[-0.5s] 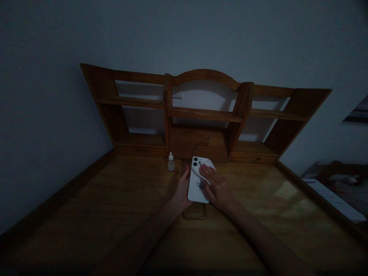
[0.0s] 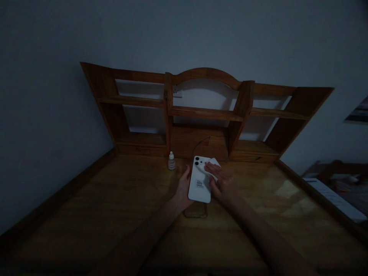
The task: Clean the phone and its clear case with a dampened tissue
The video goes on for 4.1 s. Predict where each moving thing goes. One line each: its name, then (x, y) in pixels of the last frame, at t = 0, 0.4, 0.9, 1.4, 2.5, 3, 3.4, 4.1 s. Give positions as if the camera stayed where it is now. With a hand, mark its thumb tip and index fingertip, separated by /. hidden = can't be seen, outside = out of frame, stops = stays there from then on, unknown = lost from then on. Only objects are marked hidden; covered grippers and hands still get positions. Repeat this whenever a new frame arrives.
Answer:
white tissue: (212, 168) (209, 164) (206, 169) (208, 168) (209, 169) (206, 172) (208, 166) (203, 170)
right hand: (211, 179)/(204, 168) (212, 174)/(207, 160) (209, 180)/(201, 167) (210, 178)/(203, 166) (210, 180)/(202, 168) (208, 180)/(201, 169) (209, 176)/(205, 163) (207, 180)/(200, 167)

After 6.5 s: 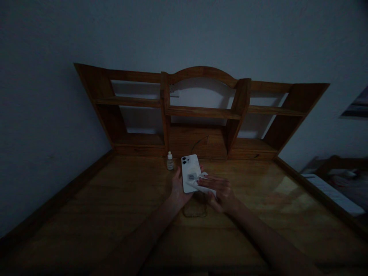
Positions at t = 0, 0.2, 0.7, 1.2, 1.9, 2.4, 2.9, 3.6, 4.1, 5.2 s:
white smartphone: (191, 173) (190, 173) (197, 175) (199, 176) (194, 172) (200, 175) (209, 194) (202, 182) hidden (209, 189)
white tissue: (205, 185) (201, 186) (201, 172) (194, 176) (191, 188) (191, 182) (207, 171) (196, 182) (192, 192) (221, 166)
left hand: (184, 167)/(197, 163) (185, 167)/(197, 163) (189, 168)/(200, 167) (191, 167)/(203, 167) (184, 165)/(202, 168) (190, 168)/(201, 171) (206, 177)/(213, 182) (191, 169)/(203, 174) unknown
right hand: (209, 194)/(199, 184) (206, 198)/(194, 188) (202, 183)/(196, 169) (200, 186)/(193, 169) (200, 199)/(187, 188) (200, 195)/(190, 181) (208, 178)/(201, 170) (201, 190)/(190, 179) (201, 202)/(188, 191) (226, 169)/(224, 170)

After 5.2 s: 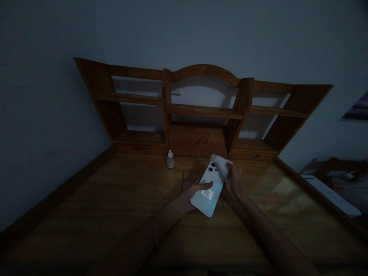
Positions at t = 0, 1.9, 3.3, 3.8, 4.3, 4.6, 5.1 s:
white smartphone: (209, 189) (194, 170) (190, 167) (197, 173) (192, 171) (192, 171) (197, 171)
white tissue: (221, 166) (206, 176) (205, 179) (186, 192) (196, 186) (201, 185) (188, 192)
left hand: (213, 184)/(216, 182) (192, 164)/(201, 162) (185, 159)/(198, 157) (190, 164)/(206, 165) (188, 165)/(201, 164) (189, 165)/(202, 163) (188, 161)/(206, 163)
right hand: (227, 168)/(224, 170) (215, 188)/(203, 175) (214, 194)/(201, 180) (197, 208)/(182, 192) (207, 200)/(194, 187) (211, 199)/(198, 187) (199, 205)/(185, 193)

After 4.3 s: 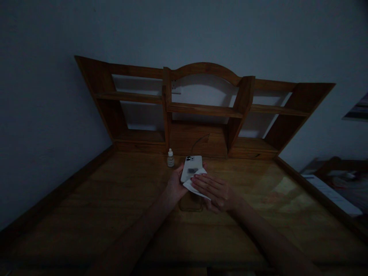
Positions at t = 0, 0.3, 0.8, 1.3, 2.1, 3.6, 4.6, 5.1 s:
white smartphone: (192, 169) (192, 169) (197, 169) (191, 167) (190, 167) (191, 170) (202, 176) (194, 172)
white tissue: (196, 185) (201, 184) (187, 191) (201, 183) (193, 184) (220, 167) (183, 178) (160, 185)
left hand: (188, 163)/(201, 163) (189, 164)/(202, 162) (188, 160)/(206, 161) (181, 159)/(197, 157) (182, 159)/(196, 158) (184, 159)/(198, 158) (197, 170)/(207, 172) (190, 164)/(196, 163)
right hand: (207, 198)/(194, 186) (210, 198)/(198, 185) (198, 203)/(185, 191) (210, 196)/(198, 185) (201, 196)/(190, 185) (222, 162)/(223, 162) unknown

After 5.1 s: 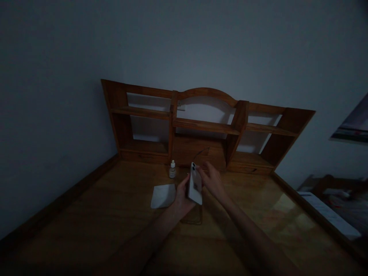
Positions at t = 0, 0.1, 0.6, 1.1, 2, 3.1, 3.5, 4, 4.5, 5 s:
white smartphone: (195, 184) (194, 183) (202, 176) (212, 182) (214, 183) (204, 191) (205, 191) (206, 191) (206, 193) (204, 189)
clear phone case: (191, 211) (191, 211) (191, 211) (193, 202) (196, 203) (198, 199) (200, 201) (203, 200) (204, 201) (203, 198)
left hand: (191, 175)/(197, 175) (191, 176)/(195, 175) (194, 174)/(192, 165) (188, 184)/(191, 176) (193, 180)/(193, 179) (187, 174)/(192, 174) (190, 175)/(194, 173) (192, 175)/(195, 175) (195, 179)/(195, 178) (192, 179)/(192, 175)
right hand: (198, 167)/(198, 162) (194, 174)/(192, 171) (204, 172)/(201, 170) (216, 179)/(211, 177) (223, 176)/(208, 178) (211, 185)/(196, 188) (212, 182)/(197, 187) (213, 181)/(197, 186) (213, 182)/(198, 187) (214, 183)/(201, 188)

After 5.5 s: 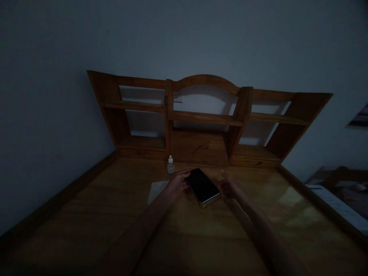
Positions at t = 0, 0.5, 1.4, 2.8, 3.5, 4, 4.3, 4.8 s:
white smartphone: (203, 186) (201, 182) (202, 177) (203, 173) (202, 171) (202, 172) (208, 177) (219, 195)
clear phone case: (204, 192) (201, 185) (202, 179) (203, 174) (202, 173) (202, 173) (208, 177) (219, 196)
left hand: (191, 175)/(192, 171) (188, 172)/(188, 168) (202, 186)/(201, 171) (205, 192)/(197, 169) (206, 191)/(196, 166) (205, 191)/(197, 167) (206, 198)/(200, 169) (210, 222)/(212, 181)

